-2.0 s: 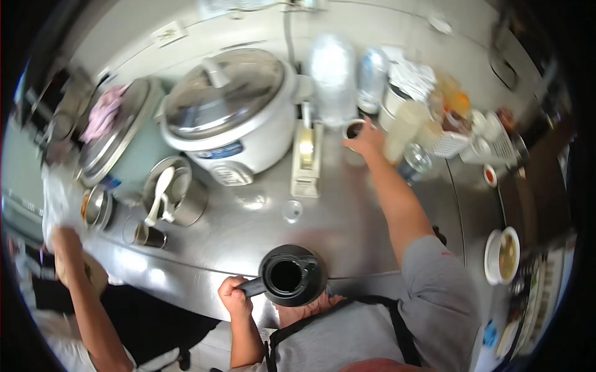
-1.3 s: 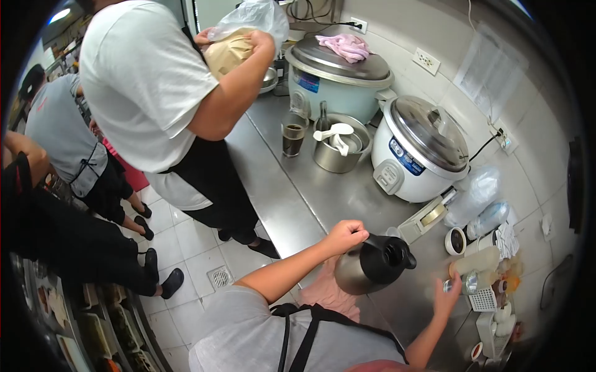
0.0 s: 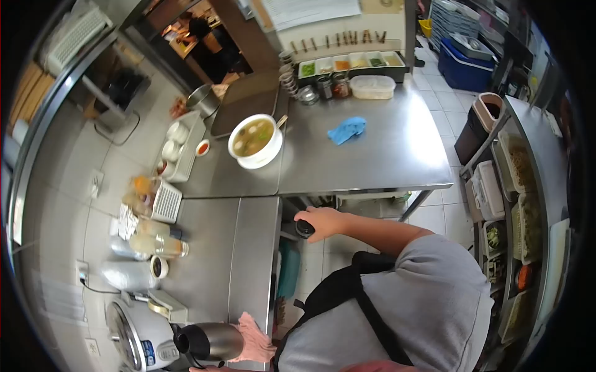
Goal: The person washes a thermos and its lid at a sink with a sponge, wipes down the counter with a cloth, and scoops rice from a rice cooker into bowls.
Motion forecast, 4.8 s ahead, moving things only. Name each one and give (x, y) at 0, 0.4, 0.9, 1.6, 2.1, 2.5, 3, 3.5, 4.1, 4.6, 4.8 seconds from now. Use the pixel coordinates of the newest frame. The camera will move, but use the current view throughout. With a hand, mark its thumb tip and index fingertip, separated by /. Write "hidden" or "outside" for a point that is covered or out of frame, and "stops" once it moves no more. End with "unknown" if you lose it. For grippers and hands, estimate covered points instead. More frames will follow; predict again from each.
steel thermos with black top and handle: (209, 341) (249, 295) (376, 174) (446, 138) (449, 121) (442, 114) (447, 96) (442, 56) (422, 22) (408, 11) (403, 9)
round black thermos lid: (304, 227) (436, 165) (488, 199) (525, 177) (514, 158) (501, 125) (487, 88) (478, 50) (461, 30) (449, 16) (435, 5)
left hand: (193, 365)/(192, 365) (208, 328)/(219, 328) (333, 178)/(341, 183) (421, 140)/(427, 149) (441, 128)/(438, 135) (422, 115)/(419, 111) (428, 84)/(427, 85) (426, 46)/(427, 47) (409, 14)/(407, 13) (399, 3)/(394, 4) (395, 1)/(392, 1)
right hand: (311, 240)/(298, 219) (426, 186)/(422, 157) (483, 213)/(489, 189) (523, 186)/(524, 168) (513, 168)/(511, 151) (501, 136)/(498, 120) (487, 100)/(482, 89) (479, 59)/(475, 51) (461, 35)/(461, 31) (450, 21)/(449, 17) (436, 11)/(434, 7)

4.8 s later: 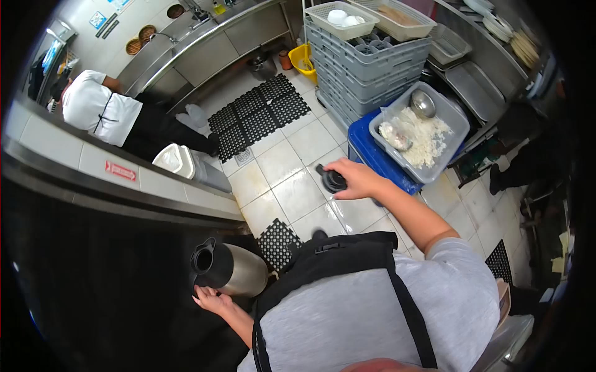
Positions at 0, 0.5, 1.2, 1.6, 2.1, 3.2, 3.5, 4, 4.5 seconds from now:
steel thermos with black top and handle: (230, 270) (199, 126) (194, 49) (198, 12) (216, 4) (234, 19) (237, 19) (237, 22) (235, 12)
round black thermos lid: (333, 179) (306, 85) (251, 19) (258, 5) outside outside stops
left hand: (196, 285)/(192, 284) (173, 139)/(174, 143) (175, 56)/(175, 57) (188, 17)/(186, 18) (220, 2)/(215, 6) (246, 15)/(243, 18) (240, 17)/(237, 21) (237, 25)/(232, 27) (231, 0)/(233, 2)
right hand: (339, 196)/(327, 169) (307, 94)/(306, 78) (252, 23)/(250, 16) (257, 9)/(258, 2) outside outside stops

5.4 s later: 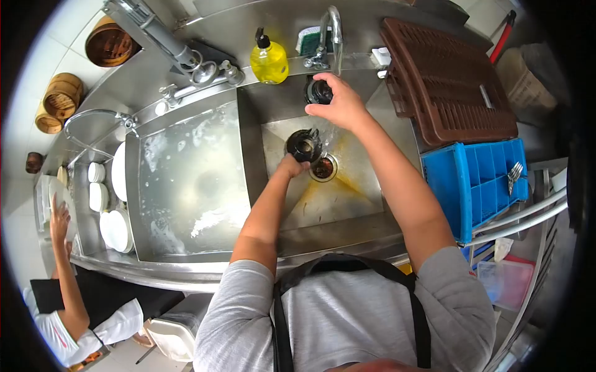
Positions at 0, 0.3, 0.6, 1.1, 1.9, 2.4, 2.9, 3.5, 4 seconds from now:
steel thermos with black top and handle: (304, 146) (316, 141) (321, 144) stops
round black thermos lid: (319, 91) (321, 94) (320, 105) (321, 129) hidden hidden hidden hidden hidden
green and silver sponge: (314, 41) (314, 41) (314, 41) (314, 41) (323, 85) (328, 91) (332, 89) (287, 74) (287, 56)
left hand: (305, 162)/(292, 157) (317, 159)/(307, 155) (308, 104)/(324, 114) (326, 128)/(315, 124) (309, 78)/(326, 78) (332, 85)/(336, 88) (309, 80)/(317, 88) (266, 23)/(260, 27) (263, 23)/(258, 30)
right hand: (311, 110)/(318, 78) (315, 110)/(321, 80) (314, 117)/(319, 89) (339, 46)/(341, 26) (348, 80)/(349, 81) (327, 124)/(321, 78) (323, 81)/(330, 76) (302, 50)/(277, 58) (305, 36)/(282, 37)

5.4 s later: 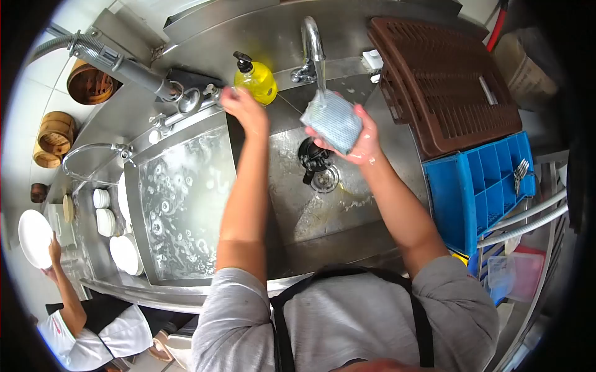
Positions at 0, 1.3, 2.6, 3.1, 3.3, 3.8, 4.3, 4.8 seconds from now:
round black thermos lid: hidden hidden hidden (310, 117) (311, 110) (316, 102) (306, 101) (310, 115)
green and silver sponge: (332, 121) (317, 105) (311, 110) (315, 71) (315, 71) (338, 84) (314, 109) (318, 88)
left hand: (243, 85)/(235, 89) (312, 101)/(322, 99) (292, 93)/(312, 88) (294, 95)/(316, 96) (294, 91)/(323, 117) (292, 83)/(306, 82) (297, 84)/(309, 84) (288, 83)/(307, 81)
right hand: (362, 101)/(326, 99) (318, 115)/(319, 108) (310, 120)/(304, 104) (308, 84)/(308, 66) (304, 83)/(314, 62) (326, 89)/(325, 72) (308, 122)/(308, 112) (311, 111)/(308, 90)

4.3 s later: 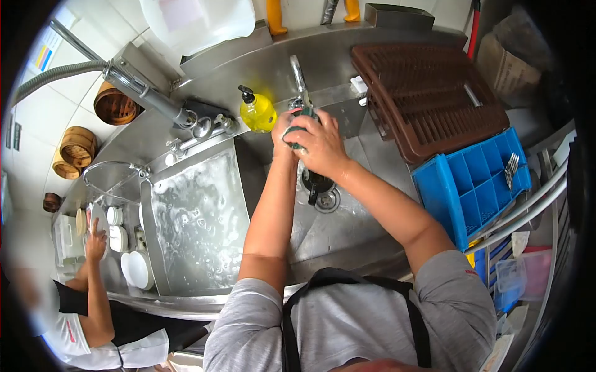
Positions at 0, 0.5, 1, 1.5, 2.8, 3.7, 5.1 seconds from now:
round black thermos lid: (298, 126) (301, 137) (305, 148) (300, 117) (309, 115) (424, 140) (427, 131)
green and silver sponge: (300, 130) (303, 113) (301, 116) (311, 115) (368, 190) (370, 190) (309, 172)
left hand: (289, 112)/(299, 111) (282, 111)/(298, 108) (298, 118)/(307, 118) (292, 109)/(302, 111) (315, 97)/(311, 99) (438, 110)/(425, 117) (324, 188)/(320, 189)
right hand: (297, 141)/(295, 132) (299, 132)/(295, 115) (288, 120)/(296, 117) (307, 119)/(315, 100) (362, 198)/(364, 184) (368, 199)/(368, 183) (311, 181)/(305, 176)

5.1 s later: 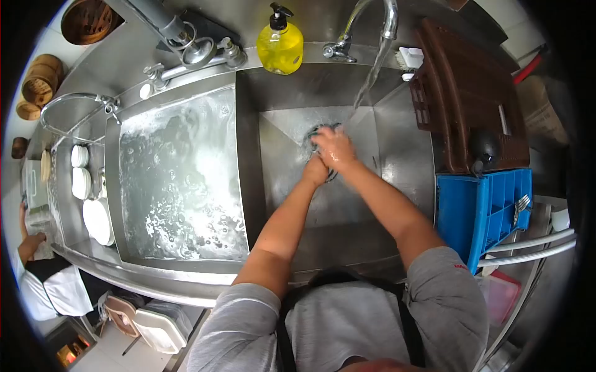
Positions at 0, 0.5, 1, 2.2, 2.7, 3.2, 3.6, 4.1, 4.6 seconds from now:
steel thermos with black top and handle: (322, 142) (324, 141) (326, 148) (309, 127) (300, 112) (319, 135) (345, 135) (334, 129) (317, 130)
green and silver sponge: (323, 137) (327, 139) (342, 149) (367, 111) (362, 158) (367, 95) (362, 83) (348, 100) hidden
left hand: (330, 157)/(324, 156) (327, 152)/(320, 154) (327, 177)/(320, 170) (345, 191)/(348, 197) (300, 167)/(301, 172) (291, 158)/(284, 159) (327, 114)/(328, 127) (307, 105)/(326, 125) (254, 81)/(282, 94)
right hand: (323, 147)/(317, 140) (327, 149)/(325, 138) (343, 157)/(339, 143) (372, 125)/(361, 93) (368, 154)/(372, 127) (370, 101)/(363, 64) (362, 87)/(361, 72) (353, 113)/(355, 89) (360, 125)/(346, 126)

